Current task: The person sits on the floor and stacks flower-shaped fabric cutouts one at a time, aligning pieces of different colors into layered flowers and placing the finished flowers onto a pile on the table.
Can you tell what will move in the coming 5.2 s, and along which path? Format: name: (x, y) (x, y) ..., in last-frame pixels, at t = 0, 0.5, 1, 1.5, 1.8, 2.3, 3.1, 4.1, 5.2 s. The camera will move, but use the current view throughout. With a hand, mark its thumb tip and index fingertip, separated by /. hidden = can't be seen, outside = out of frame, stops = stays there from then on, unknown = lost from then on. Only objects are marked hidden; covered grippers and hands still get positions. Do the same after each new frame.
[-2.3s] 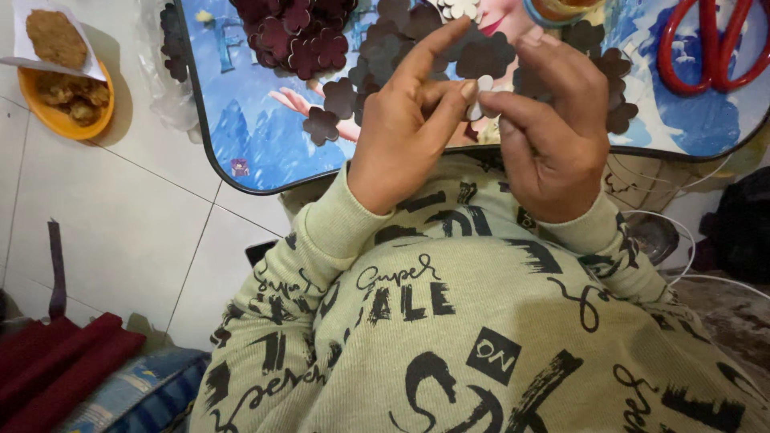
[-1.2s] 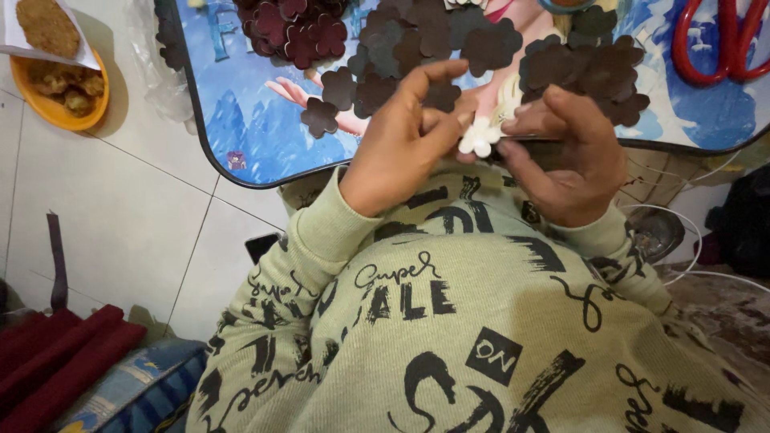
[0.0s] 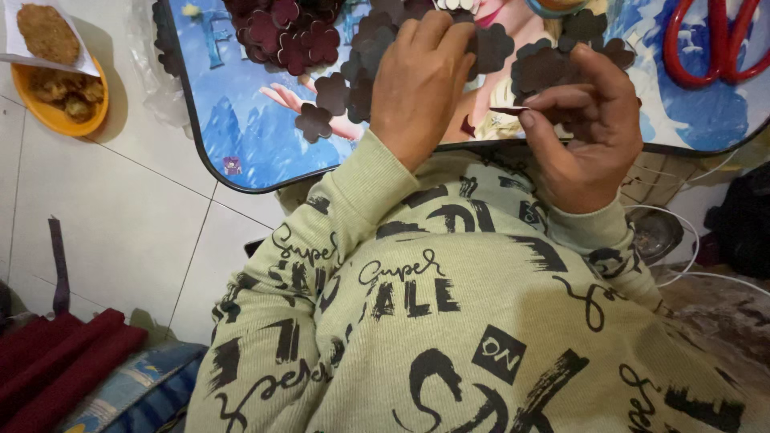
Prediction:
maroon flower cutout with white back: (508, 111) (505, 112) (484, 107) (486, 108) (493, 135) (470, 130) (468, 129) stops
dark brown flower cutout: hidden hidden hidden (446, 82) (449, 112) (465, 127) stops
left hand: (468, 58)/(470, 33) (465, 47)/(466, 38) (461, 58)/(458, 51) (425, 78)/(412, 67) (435, 98)/(439, 90) (443, 122)/(455, 93) (441, 121)/(451, 82) (451, 131)/(442, 76) (460, 145)/(447, 82)
right hand: (527, 112)/(584, 61) (525, 114)/(577, 62) (503, 99)/(529, 44) (505, 99)/(533, 27) (514, 125)/(551, 32) (495, 121)/(529, 43) (492, 117)/(525, 38) (500, 108)/(539, 37) (486, 127)/(520, 48)

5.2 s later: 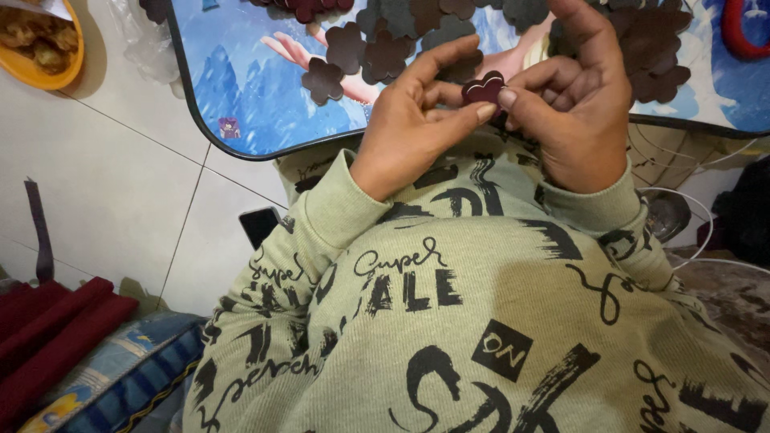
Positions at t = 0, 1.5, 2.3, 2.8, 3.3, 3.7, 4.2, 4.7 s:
left hand: (480, 115)/(470, 42) (482, 110)/(466, 31) (477, 106)/(462, 31) (476, 108)/(459, 36) (474, 104)/(462, 32) (472, 92)/(456, 28) (479, 99)/(463, 31) (481, 99)/(463, 31)

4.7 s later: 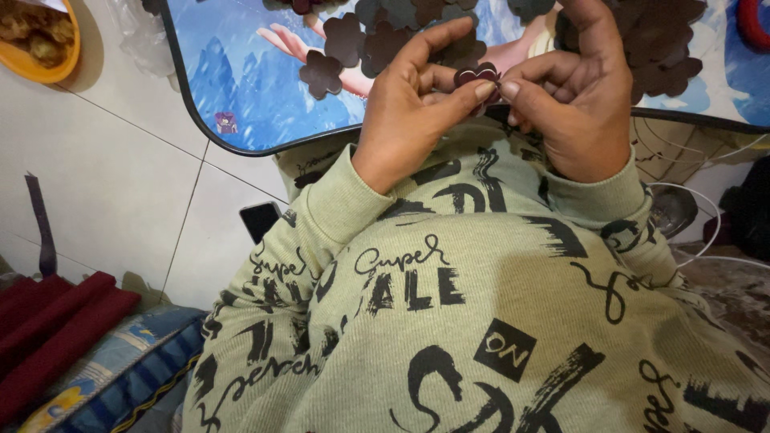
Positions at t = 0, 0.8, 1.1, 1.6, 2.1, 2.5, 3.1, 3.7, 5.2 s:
maroon flower cutout with white back: (479, 85) (487, 82) (488, 82) (494, 79) (496, 81) (497, 81) (494, 84) (509, 95) hidden
dark brown flower cutout: (478, 81) (485, 77) (488, 77) (494, 75) (496, 76) (497, 76) (494, 78) (510, 90) hidden
left hand: (485, 92)/(466, 21) (471, 91)/(457, 24) (477, 94)/(458, 19) (485, 109)/(461, 16) (484, 90)/(464, 16) (482, 86)/(466, 17) (483, 88)/(470, 20) (493, 93)/(485, 35) (484, 30)/outside
right hand: (510, 83)/outside (517, 78)/outside (515, 80)/outside (517, 79)/outside (515, 77)/outside (534, 64)/outside (506, 90)/outside (494, 116)/(561, 7) (564, 129)/(619, 46)

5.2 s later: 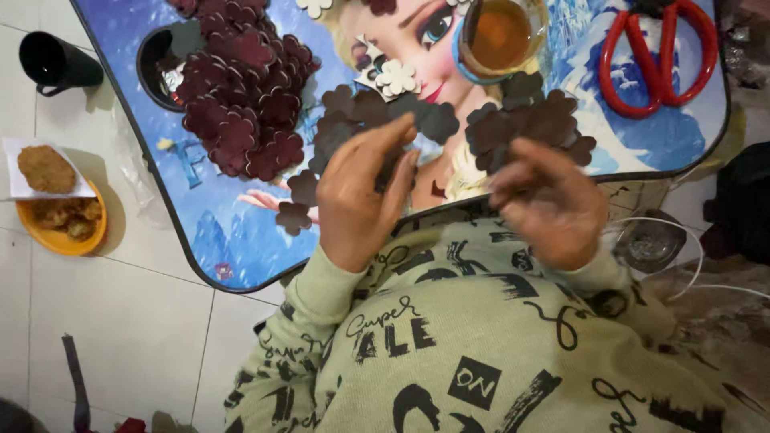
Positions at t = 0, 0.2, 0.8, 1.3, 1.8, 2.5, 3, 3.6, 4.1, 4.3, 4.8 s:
dark brown-gray flower cutout: hidden hidden (569, 154) (584, 155) (588, 153) (461, 170) (452, 187) (439, 176) (438, 180) (442, 179) (444, 174)
left hand: (415, 153)/(404, 113) (473, 97)/(442, 5) (510, 175)/(511, 151) (504, 175)/(513, 152) (519, 204)/(528, 186) (449, 168)/(456, 138) (428, 185)/(454, 163) (436, 190)/(448, 155) (443, 203)/(418, 139) (427, 209)/(384, 123) (439, 195)/(401, 133)
right hand: (510, 205)/(526, 138) (588, 134)/(610, 93) (586, 156)/(623, 98) (607, 154)/(666, 102) (595, 162)/(652, 103) (476, 192)/(523, 142) (476, 183)/(522, 101) (499, 183)/(483, 169) (484, 186)/(459, 178) (484, 184)/(459, 176) (482, 192)/(459, 181)

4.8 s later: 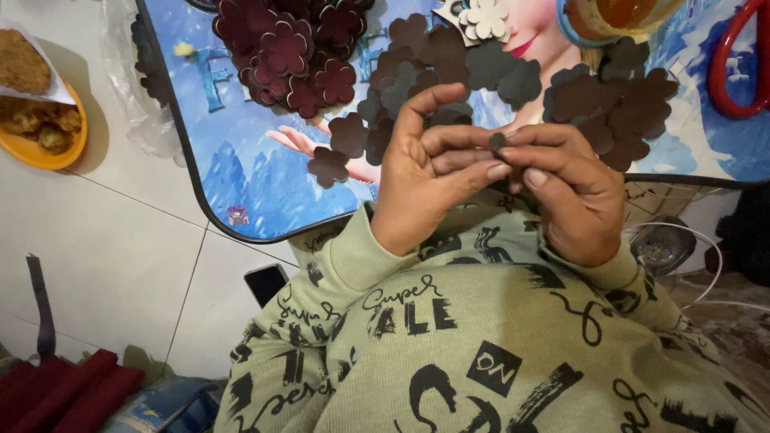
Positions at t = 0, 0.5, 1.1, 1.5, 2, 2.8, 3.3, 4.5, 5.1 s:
dark brown-gray flower cutout: (498, 146) (498, 140) (480, 134) (466, 127) (491, 132) (482, 126) (479, 114) (515, 160) (656, 112)
left hand: (491, 168)/(458, 90) (487, 165)/(467, 124) (475, 143)/(426, 121) (456, 119)/(404, 93) (471, 128)/(432, 77) (482, 147)/(449, 87) (480, 136)/(438, 105) (498, 159)/(503, 89) (460, 109)/(472, 75)
right hand: (535, 173)/(514, 156) (526, 196)/(504, 158) (490, 215)/(491, 138) (578, 178)/(513, 125) (571, 176)/(506, 146) (546, 180)/(502, 130) (568, 155)/(517, 129) (518, 175)/(566, 120) (683, 97)/(730, 51)

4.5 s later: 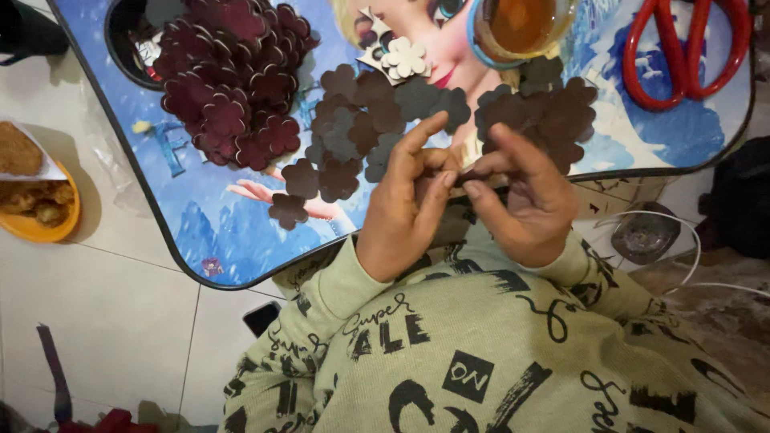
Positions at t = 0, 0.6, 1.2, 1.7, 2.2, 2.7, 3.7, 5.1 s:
dark brown-gray flower cutout: (463, 178) (589, 114) hidden hidden hidden hidden (579, 85) (579, 85)
maroon flower cutout with white back: (405, 57) (405, 57) hidden hidden (410, 45) (440, 126) (446, 151) (445, 225)
left hand: (451, 178)/(440, 114) (404, 139)/(406, 108) (409, 68)/(400, 34) (414, 67)/(406, 46) (397, 55)/(390, 24) (418, 130)/(403, 75) (427, 142)/(394, 74) (431, 207)/(421, 185)
right hand: (476, 189)/(506, 133) (615, 95)/(642, 51) (512, 54)/(532, 18) (507, 62)/(527, 17) (505, 98)/(540, 41) (503, 158)/(489, 138) (498, 158)/(473, 149) (467, 221)/(488, 167)

